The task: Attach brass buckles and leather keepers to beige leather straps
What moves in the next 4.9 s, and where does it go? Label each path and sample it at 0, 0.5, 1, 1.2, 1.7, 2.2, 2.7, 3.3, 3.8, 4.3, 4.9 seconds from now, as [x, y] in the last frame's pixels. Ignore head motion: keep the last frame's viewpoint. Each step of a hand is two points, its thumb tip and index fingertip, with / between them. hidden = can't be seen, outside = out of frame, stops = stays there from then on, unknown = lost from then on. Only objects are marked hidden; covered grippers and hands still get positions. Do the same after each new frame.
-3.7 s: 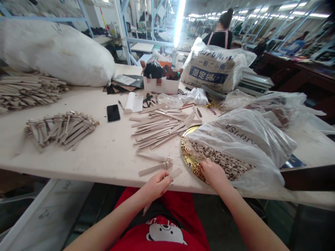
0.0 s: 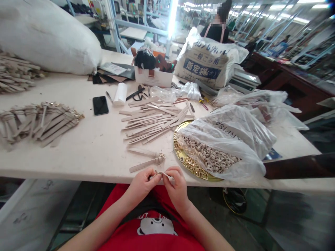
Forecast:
beige leather strap: [161, 174] [163, 174] [165, 173] [164, 173] [160, 172] [163, 173] [161, 166] [162, 175] [163, 175] [160, 177] [159, 179]
brass buckle: [159, 174] [159, 176] [161, 173] [161, 173] hidden hidden hidden [158, 176] [160, 174] [162, 173] [168, 171]
beige leather keeper loop: hidden hidden hidden hidden hidden [180, 158] [169, 167] [170, 173] [166, 174] [165, 178] [165, 175]
left hand: [160, 176]/[154, 183] [162, 178]/[156, 186] [164, 177]/[160, 183] [163, 176]/[159, 183] [162, 174]/[162, 177] [164, 174]/[163, 177] [162, 168]/[161, 172] [164, 177]/[165, 181] [162, 178]/[166, 173] [162, 176]/[161, 172] [164, 180]/[161, 183]
right hand: [164, 176]/[165, 178] [164, 175]/[166, 177] [167, 176]/[164, 176] [166, 175]/[164, 177] [181, 162]/[182, 162] [180, 161]/[180, 159] [172, 166]/[169, 162] [172, 170]/[169, 169] [171, 172]/[171, 176] [166, 175]/[163, 176] [168, 173]/[171, 178]

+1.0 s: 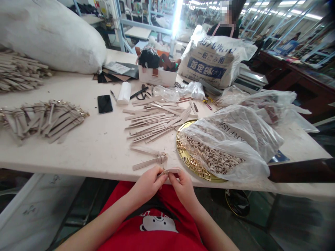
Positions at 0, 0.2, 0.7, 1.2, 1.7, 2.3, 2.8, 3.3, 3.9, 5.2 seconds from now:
beige leather strap: [168, 172] [168, 171] [164, 170] [166, 172] [165, 164] [166, 173] [167, 174] [164, 175] [163, 177] [157, 183]
brass buckle: [164, 172] [164, 171] hidden hidden hidden [162, 174] [163, 172] [166, 172] [171, 170] [170, 178]
beige leather keeper loop: hidden hidden hidden hidden hidden hidden hidden hidden [166, 175] [160, 183]
beige leather keeper loop: hidden hidden hidden [183, 158] [173, 166] [173, 171] [169, 173] [168, 177] [168, 174] [164, 181]
left hand: [167, 176]/[163, 181] [166, 174]/[162, 181] [165, 172]/[165, 175] [167, 172]/[166, 176] [165, 166]/[164, 170] [167, 176]/[167, 179] [165, 177]/[169, 172] [165, 174]/[164, 170] [167, 178]/[164, 181] [162, 185]/[161, 182]
right hand: [170, 174]/[167, 175] [169, 174]/[167, 176] [184, 162]/[185, 161] [183, 161]/[183, 158] [176, 164]/[173, 161] [175, 168]/[172, 167] [174, 171]/[174, 175] [169, 173]/[166, 175] [171, 171]/[174, 176] [166, 180]/[167, 179]

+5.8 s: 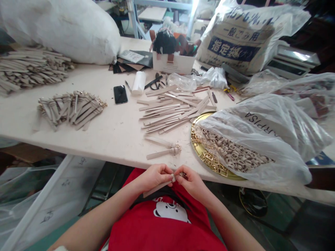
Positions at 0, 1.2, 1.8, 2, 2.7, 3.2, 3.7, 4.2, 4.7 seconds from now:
beige leather strap: [159, 185] [159, 148] stops
beige leather strap: hidden [156, 117] [181, 155] [176, 167] [174, 176] [175, 144] [164, 145] [165, 165] [177, 164]
brass buckle: [182, 174] [175, 144] stops
beige leather keeper loop: [172, 178] [167, 146] hidden hidden hidden hidden hidden hidden hidden
beige leather keeper loop: [174, 177] [171, 145] hidden hidden hidden hidden hidden hidden hidden
beige leather keeper loop: hidden hidden hidden hidden [235, 143] [203, 158] [196, 157] [189, 158] [179, 163]
left hand: [175, 178]/[173, 178] [159, 119]/[158, 120] [175, 161]/[177, 155] [184, 166]/[187, 166] [183, 167]/[186, 161] [172, 142]/[169, 138] [168, 142]/[165, 140] [180, 165]/[182, 157] [181, 161]/[179, 151]
right hand: [177, 176]/[176, 177] [172, 148]/[173, 139] [193, 145]/[189, 147] [208, 146]/[204, 145] [237, 145]/[237, 146] [203, 158]/[199, 154] [197, 156]/[195, 153] [191, 157]/[191, 152] [182, 162]/[187, 147]

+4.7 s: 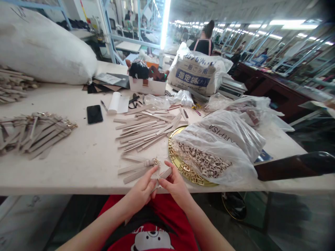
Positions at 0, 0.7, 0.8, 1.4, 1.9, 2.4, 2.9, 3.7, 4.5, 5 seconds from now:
beige leather strap: [155, 183] [150, 180] [151, 180] [147, 180] [148, 182] [150, 180] [154, 182] stops
brass buckle: hidden hidden [173, 156] [157, 174] [159, 177] [161, 175] [157, 178] [158, 184] [158, 181] [156, 182]
left hand: [158, 179]/[158, 168] [155, 175]/[155, 181] [155, 175]/[154, 181] [157, 173]/[153, 178] [158, 179]/[155, 181] [155, 177]/[155, 182] [154, 184]/[158, 186] [159, 184]/[157, 190] [160, 184]/[157, 189] [158, 186]/[156, 189]
right hand: [159, 180]/[164, 163] [175, 159]/[174, 160] [176, 159]/[175, 160] [158, 177]/[159, 180] [159, 180]/[160, 184] [161, 177]/[161, 171] [160, 177]/[159, 176] [164, 178]/[163, 185] [163, 178]/[162, 183] [162, 179]/[161, 183]

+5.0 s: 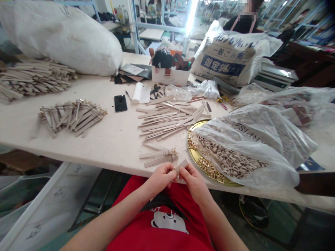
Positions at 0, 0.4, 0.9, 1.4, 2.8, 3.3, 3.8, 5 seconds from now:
beige leather strap: [175, 170] [176, 171] [176, 171] [176, 172] [176, 166] [177, 170] [179, 162] [174, 171]
beige leather keeper loop: hidden hidden hidden hidden hidden [215, 147] [196, 160] [178, 174]
left hand: [177, 173]/[175, 176] [178, 173]/[177, 176] [180, 172]/[177, 177] [181, 172]/[178, 178] [181, 167]/[178, 172] [181, 170]/[177, 175] [182, 164]/[180, 169] [174, 175]/[177, 168]
right hand: [181, 168]/[179, 171] [182, 168]/[180, 171] [181, 168]/[179, 171] [181, 171]/[180, 171] [211, 151]/[211, 152] [217, 148]/[217, 147] [196, 159]/[192, 155] [179, 169]/[181, 168]

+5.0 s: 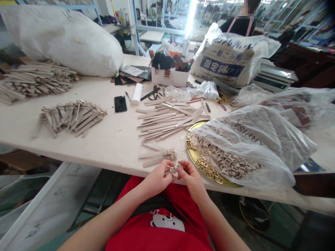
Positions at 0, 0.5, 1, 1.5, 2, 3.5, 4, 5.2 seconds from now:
beige leather strap: [172, 171] [170, 171] [165, 172] [167, 177] [169, 177] stops
brass buckle: [171, 169] [170, 169] [172, 171] [180, 170] [182, 171] [184, 169] [183, 171] [180, 170]
left hand: [172, 175]/[175, 168] [170, 173]/[170, 167] [170, 174]/[167, 171] [172, 180]/[169, 179] [173, 177]/[172, 178] [177, 175]/[173, 184] [175, 176]/[170, 185] [170, 176]/[166, 183]
right hand: [177, 169]/[179, 168] [179, 167]/[178, 172] [173, 176]/[172, 176] [175, 171]/[179, 171] [175, 172]/[177, 172] [178, 171]/[179, 170] [176, 173]/[177, 171] [179, 170]/[175, 170]

